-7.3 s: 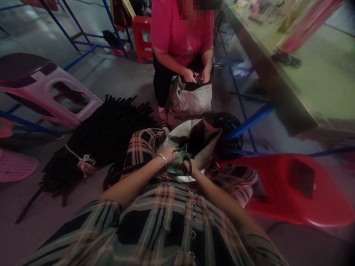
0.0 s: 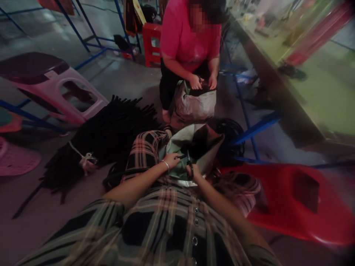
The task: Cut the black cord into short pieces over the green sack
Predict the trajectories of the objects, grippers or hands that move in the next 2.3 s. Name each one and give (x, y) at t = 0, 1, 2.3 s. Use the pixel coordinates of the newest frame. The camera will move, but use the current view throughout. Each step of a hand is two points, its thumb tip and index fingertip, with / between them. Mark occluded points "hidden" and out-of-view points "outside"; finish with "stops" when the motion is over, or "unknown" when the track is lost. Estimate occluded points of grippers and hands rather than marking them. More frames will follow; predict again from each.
black-handled scissors: (190, 163) (187, 163) (194, 141)
long black cord: (181, 157) (181, 151) (195, 130)
left hand: (179, 159)/(181, 157) (182, 154)/(183, 152) (192, 132)/(195, 133)
right hand: (187, 167)/(186, 171) (183, 170)/(180, 169) (189, 142)/(186, 145)

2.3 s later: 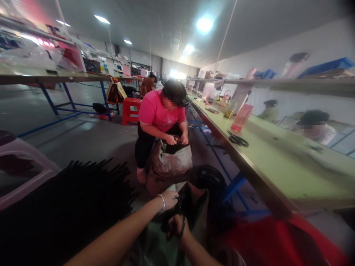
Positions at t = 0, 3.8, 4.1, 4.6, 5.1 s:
black-handled scissors: (179, 214) (182, 223) stops
long black cord: (178, 197) (179, 200) (179, 204) (177, 205) (177, 206)
left hand: (175, 201)/(178, 201) (179, 204)/(179, 202) (181, 207)/(181, 206) (179, 208)/(179, 209) (178, 207)/(180, 210)
right hand: (173, 219)/(170, 223) (174, 226)/(172, 228) (176, 226)/(174, 229) (177, 229)/(176, 233) (177, 228)/(176, 234)

